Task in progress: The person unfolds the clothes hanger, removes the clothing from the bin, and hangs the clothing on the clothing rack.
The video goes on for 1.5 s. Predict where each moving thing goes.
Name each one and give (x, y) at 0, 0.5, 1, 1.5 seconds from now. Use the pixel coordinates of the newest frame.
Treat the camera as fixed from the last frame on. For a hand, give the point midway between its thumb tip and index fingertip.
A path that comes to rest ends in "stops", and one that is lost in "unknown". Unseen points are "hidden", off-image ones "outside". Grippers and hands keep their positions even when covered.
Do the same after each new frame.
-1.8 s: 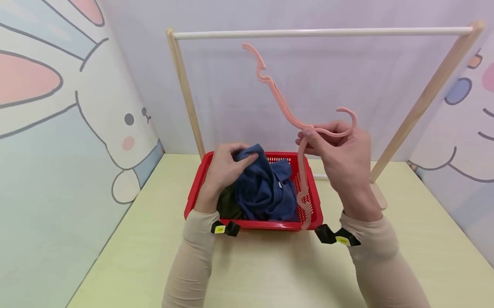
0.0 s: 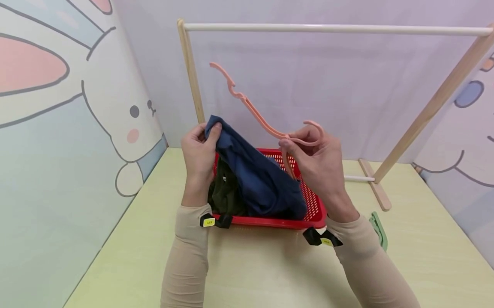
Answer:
pink folding clothes hanger: (286, 138) (282, 142) (271, 145) (279, 133)
right hand: (284, 140) (281, 145) (268, 150) (277, 136)

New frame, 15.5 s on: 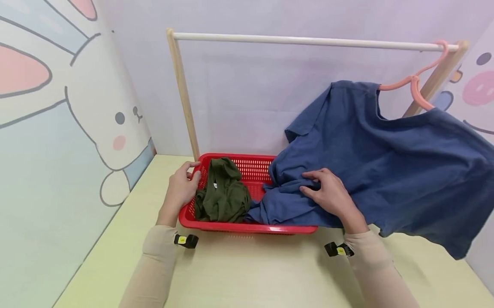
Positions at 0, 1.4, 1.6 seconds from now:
right hand: (304, 183) (345, 162) unknown

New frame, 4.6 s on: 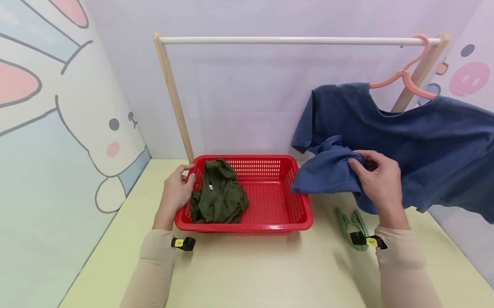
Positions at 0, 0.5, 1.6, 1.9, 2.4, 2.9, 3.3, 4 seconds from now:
right hand: (356, 156) (367, 155) (391, 159) (388, 179) (381, 199) (373, 210) (365, 215) (359, 229)

